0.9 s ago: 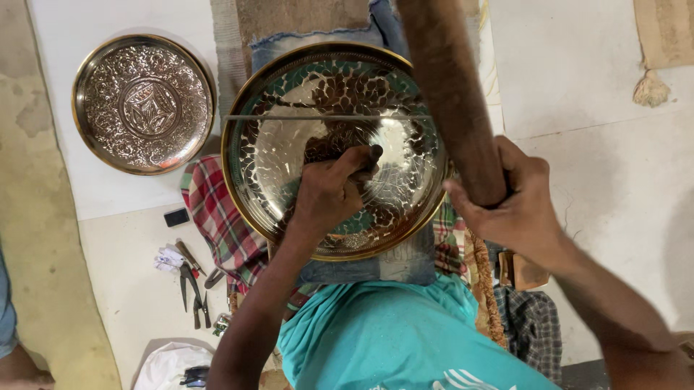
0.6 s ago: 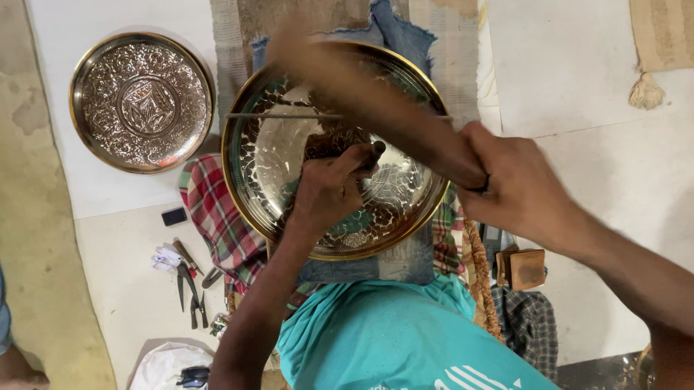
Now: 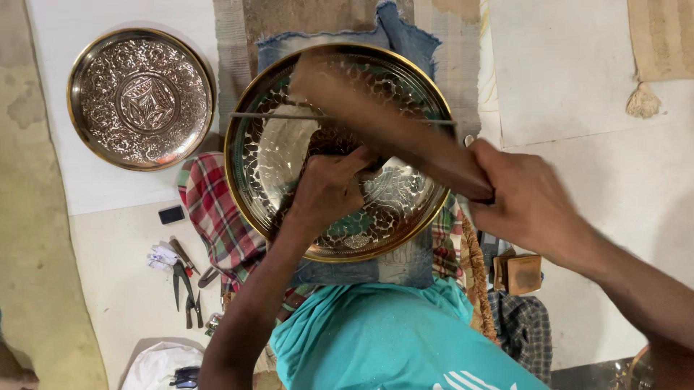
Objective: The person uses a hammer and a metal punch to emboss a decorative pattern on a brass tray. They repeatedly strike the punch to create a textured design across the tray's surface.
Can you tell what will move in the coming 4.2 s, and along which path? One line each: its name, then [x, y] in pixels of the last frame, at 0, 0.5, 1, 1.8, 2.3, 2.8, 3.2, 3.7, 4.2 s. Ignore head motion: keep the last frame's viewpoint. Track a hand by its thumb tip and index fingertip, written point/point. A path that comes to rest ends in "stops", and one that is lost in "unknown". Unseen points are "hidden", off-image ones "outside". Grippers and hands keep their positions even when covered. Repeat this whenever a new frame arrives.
wooden mallet stick: [393, 128] [417, 114] [443, 112] [454, 125] [431, 147] [443, 171] [467, 189] [467, 203] [372, 157]
dark metal punch: [371, 165] [383, 160] [386, 161] [388, 164] [384, 162] [384, 162] [380, 164] [296, 142] [317, 163]
left hand: [353, 172]/[378, 145] [360, 170]/[385, 148] [358, 169]/[389, 148] [351, 170]/[387, 154] [345, 170]/[386, 153] [347, 166]/[389, 154] [346, 164]/[389, 151] [308, 164]/[310, 150] [313, 176]/[310, 156]
right hand: [477, 202]/[474, 163] [466, 192]/[477, 168] [469, 194]/[483, 170] [461, 208]/[468, 186] [456, 219]/[464, 203] [459, 238]/[466, 219] [461, 243]/[479, 224] [426, 271]/[443, 258] [393, 232]/[409, 209]

